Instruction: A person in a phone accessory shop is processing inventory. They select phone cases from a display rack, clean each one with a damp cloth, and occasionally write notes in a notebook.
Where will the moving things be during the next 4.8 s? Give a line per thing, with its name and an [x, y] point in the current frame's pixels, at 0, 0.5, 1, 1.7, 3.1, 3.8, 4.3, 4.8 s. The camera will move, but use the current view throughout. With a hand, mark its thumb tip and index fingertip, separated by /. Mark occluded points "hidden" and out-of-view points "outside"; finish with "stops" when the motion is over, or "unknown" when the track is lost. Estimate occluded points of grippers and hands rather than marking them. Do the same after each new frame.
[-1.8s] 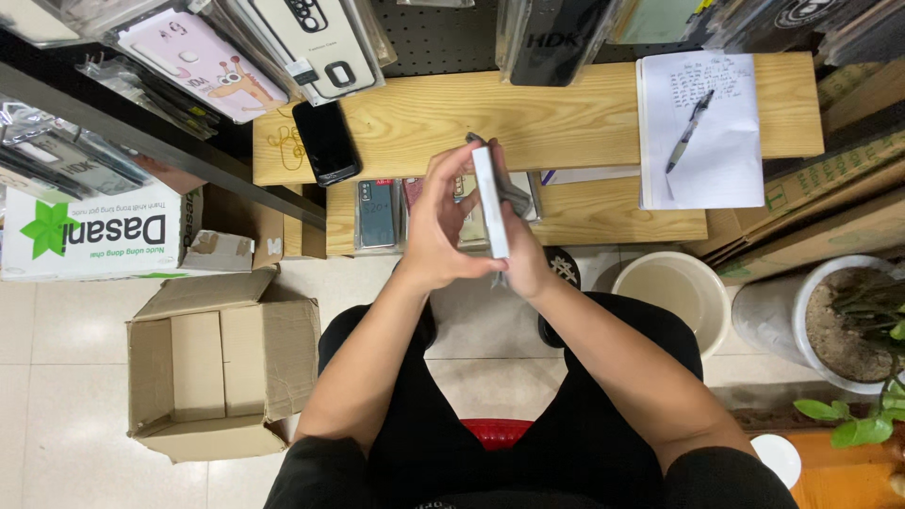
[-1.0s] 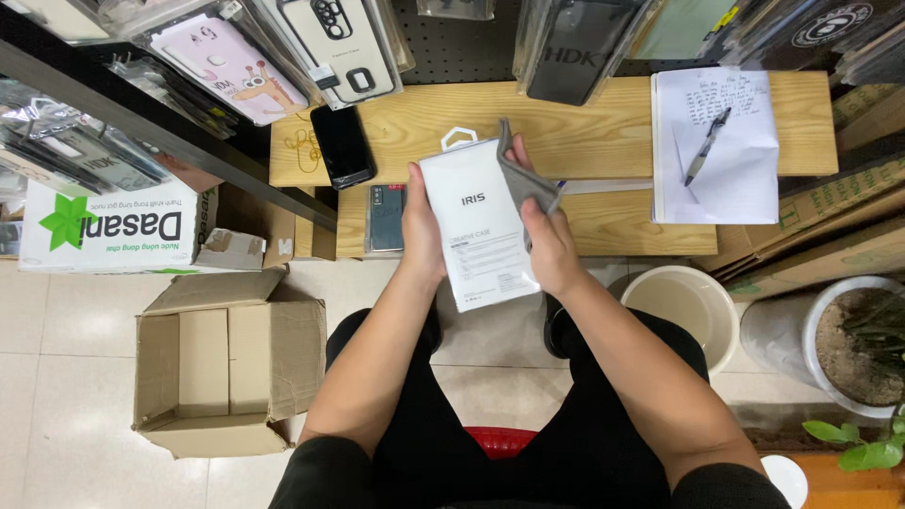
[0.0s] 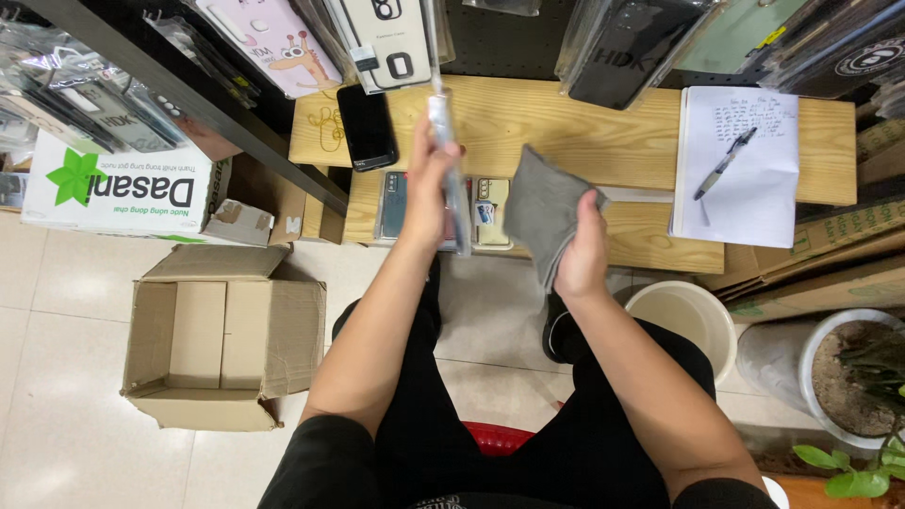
boxed IRIS phone case: [450, 170] hidden [446, 146] hidden [575, 130] [574, 113] stops
gray cleaning cloth: [543, 209] [545, 186] [513, 245] [598, 154] [644, 195] [673, 178] [679, 180] [679, 130]
left hand: [457, 147]/[433, 115] [482, 168]/[481, 150] [400, 135]/[405, 123] [520, 178]/[542, 164] [505, 150]/[478, 117] [534, 204]/[533, 141] [509, 219]/[535, 235] [546, 233]/[530, 230]
right hand: [584, 198]/[558, 182] [543, 221]/[530, 169] [538, 245]/[529, 220] [578, 220]/[570, 147] [722, 173]/[682, 164] [760, 163]/[715, 147] [787, 152]/[732, 141] [787, 86]/[741, 92]

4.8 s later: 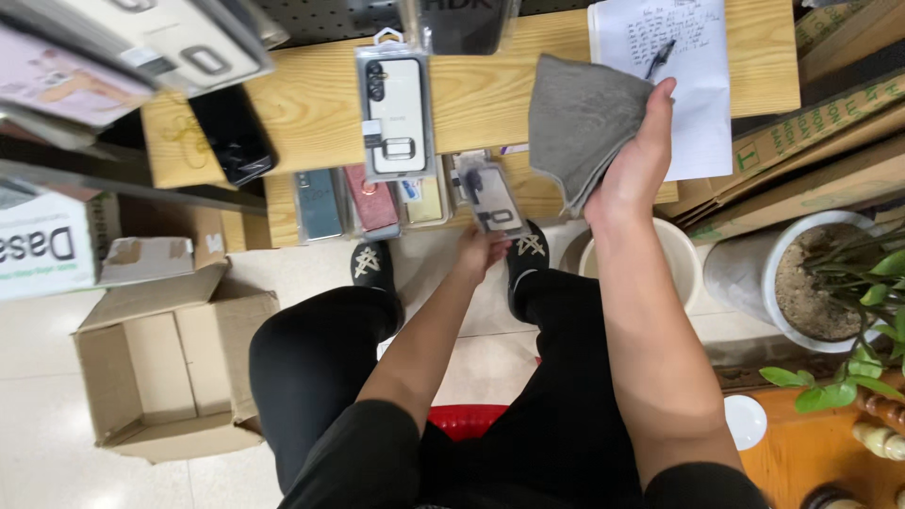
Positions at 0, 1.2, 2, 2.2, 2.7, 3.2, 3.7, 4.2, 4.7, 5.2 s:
boxed IRIS phone case: [492, 199] [450, 248] [399, 257] [396, 241] [402, 229] [436, 284] [389, 243] [404, 230] [458, 278] [413, 261]
gray cleaning cloth: [583, 124] [546, 162] [456, 247] [444, 271] [526, 218] [478, 210] [434, 274] [519, 217] [501, 191] [455, 242]
left hand: [502, 233]/[488, 231] [441, 219]/[482, 212] [398, 211]/[470, 202] [360, 197]/[437, 169] [390, 199]/[446, 182] [441, 218]/[497, 204] [350, 192]/[426, 171] [405, 192]/[432, 162] [468, 233]/[490, 203] [409, 206]/[462, 198]
right hand: [663, 73]/[640, 78] [567, 214]/[544, 155] [428, 319]/[408, 264] [420, 341]/[391, 295] [559, 208]/[531, 184] [448, 273]/[441, 212] [412, 337]/[383, 293] [535, 229]/[522, 205] [494, 225]/[500, 161] [433, 315]/[402, 259]

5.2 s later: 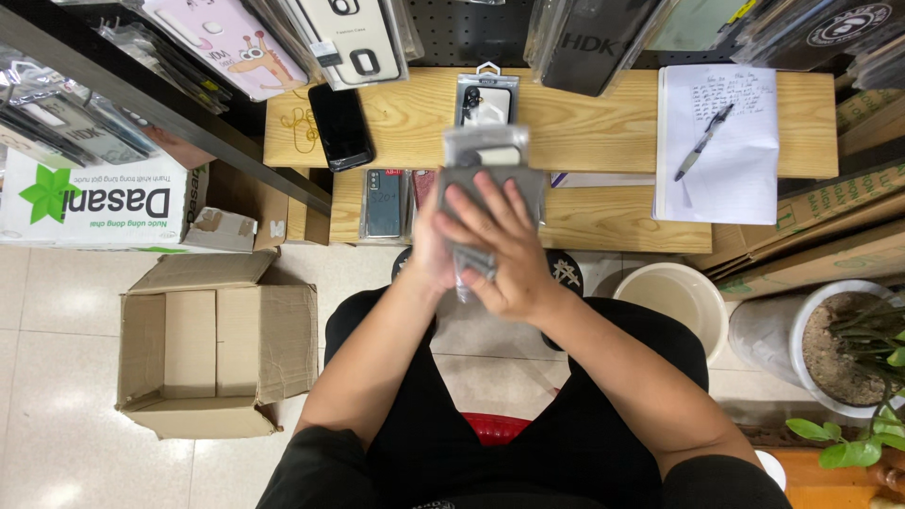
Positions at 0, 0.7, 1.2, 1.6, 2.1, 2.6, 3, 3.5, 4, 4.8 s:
boxed IRIS phone case: [485, 198] [472, 183] [497, 193] [432, 170] [499, 228] [423, 186] [504, 235] [453, 186] [491, 207] [417, 160]
gray cleaning cloth: [489, 212] [551, 192] [526, 188] [496, 219] [571, 188] [496, 269] [562, 170] [475, 261] [554, 215] [504, 247]
left hand: [446, 171]/[500, 168] [458, 183]/[463, 120] [496, 244]/[496, 161] [375, 182]/[418, 115] [467, 171]/[478, 155] [428, 160]/[453, 155] [483, 180]/[499, 195] [428, 155]/[446, 165] [452, 158]/[474, 168] [361, 135]/[401, 122]
right hand: [460, 283]/[434, 224] [583, 211]/[546, 154] [525, 212]/[530, 145] [501, 213]/[489, 178] [588, 220]/[552, 145] [525, 285]/[516, 259] [585, 226]/[536, 153] [506, 335]/[449, 269] [564, 230]/[522, 171] [529, 240]/[484, 205]

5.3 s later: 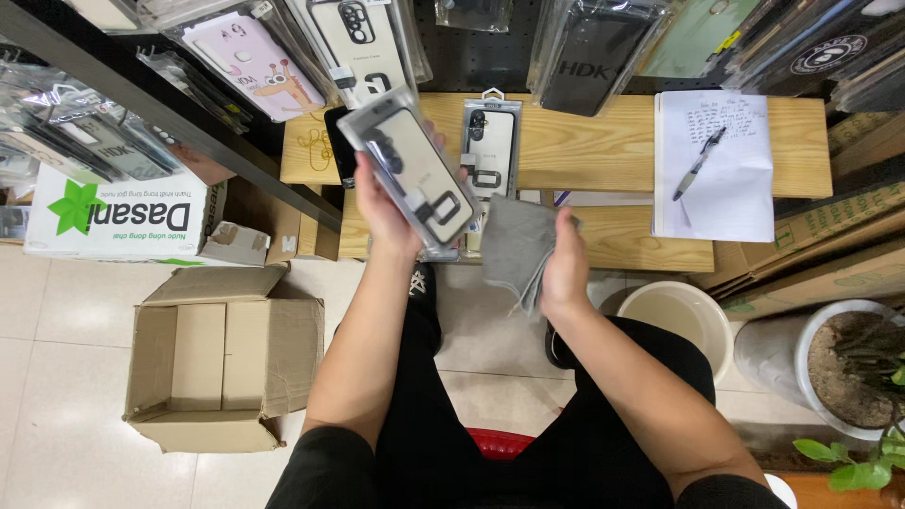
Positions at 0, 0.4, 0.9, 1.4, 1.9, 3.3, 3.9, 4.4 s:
boxed IRIS phone case: [412, 173] [501, 230] [486, 237] [496, 221] [491, 218] [484, 223] [483, 234] [500, 226]
gray cleaning cloth: [518, 247] [520, 188] [501, 200] [540, 215] [559, 199] [555, 224] [496, 214] [551, 222]
left hand: [361, 154]/[409, 128] [517, 224]/[491, 157] [478, 193]/[472, 162] [513, 215]/[476, 168] [524, 222]/[472, 166] [519, 213]/[466, 156] [479, 187]/[456, 162] [522, 223]/[475, 163]
right hand: [563, 221]/[540, 220] [513, 228]/[510, 178] [491, 239]/[491, 194] [564, 222]/[530, 188] [611, 205]/[586, 202] [596, 217]/[561, 209] [497, 249]/[483, 211] [597, 215]/[537, 185]

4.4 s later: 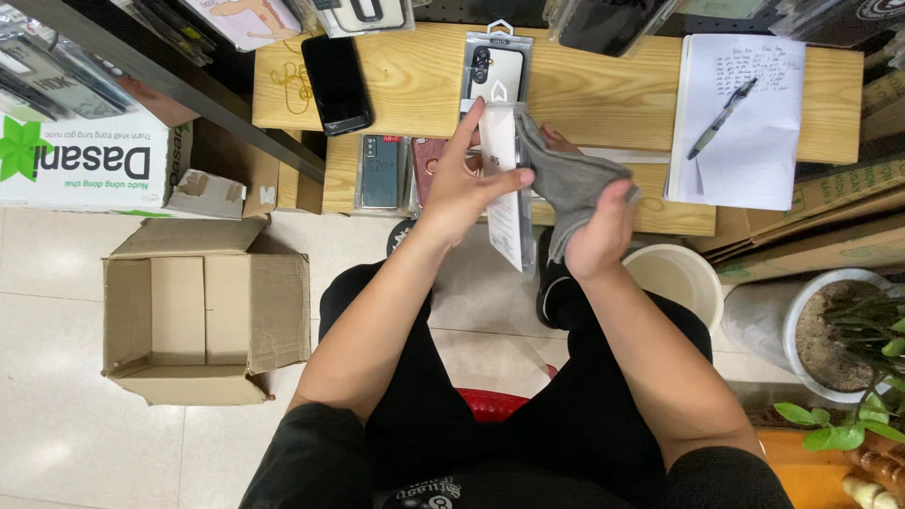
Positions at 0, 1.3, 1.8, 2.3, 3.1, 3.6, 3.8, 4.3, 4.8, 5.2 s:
boxed IRIS phone case: [505, 187] [414, 141] [496, 177] [428, 150] [451, 149] [442, 148] [432, 149] [418, 141] [457, 163] [455, 144]
gray cleaning cloth: [568, 187] [521, 227] [537, 170] [468, 216] [487, 186] [500, 182] [524, 168] [501, 223] [554, 193] [498, 201]
left hand: [532, 185]/[479, 112] [369, 91]/[374, 88] [524, 187]/[463, 104] [414, 94]/[396, 92] [360, 121]/[409, 120] [359, 136]/[401, 131] [350, 141]/[400, 131] [324, 170]/[362, 100] [391, 173]/[396, 100] [423, 110]/[449, 100]
right hand: [625, 181]/[554, 142] [575, 196]/[541, 227] [555, 181]/[517, 144] [465, 254]/[450, 223] [492, 253]/[480, 181] [492, 236]/[495, 173] [538, 192]/[534, 141] [549, 217]/[532, 199] [565, 158]/[533, 155] [469, 250]/[477, 204]

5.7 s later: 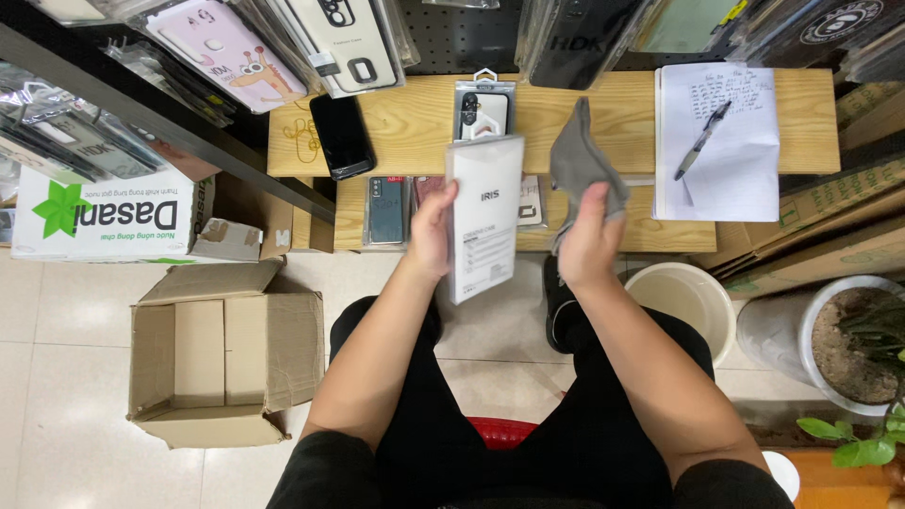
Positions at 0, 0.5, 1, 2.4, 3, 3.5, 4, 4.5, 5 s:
boxed IRIS phone case: [484, 216] [490, 234] [412, 182] [464, 200] [492, 243] [434, 190] [385, 172] [529, 236] [520, 237]
gray cleaning cloth: [580, 170] [509, 199] [452, 258] [518, 198] [511, 182] [463, 246] [512, 252] [563, 197] [558, 203]
left hand: [453, 191]/[485, 185] [452, 172]/[501, 181] [338, 138]/[398, 114] [439, 255]/[414, 137] [449, 198]/[499, 181] [366, 155]/[419, 119] [322, 151]/[361, 118] [551, 295]/[527, 194] [544, 281]/[516, 193]
right hand: [600, 194]/[587, 166] [462, 271]/[451, 204] [456, 310]/[423, 273] [503, 180]/[496, 185] [489, 256]/[474, 187] [431, 330]/[403, 283] [535, 231]/[502, 204] [609, 235]/[547, 164] [605, 230]/[536, 176]

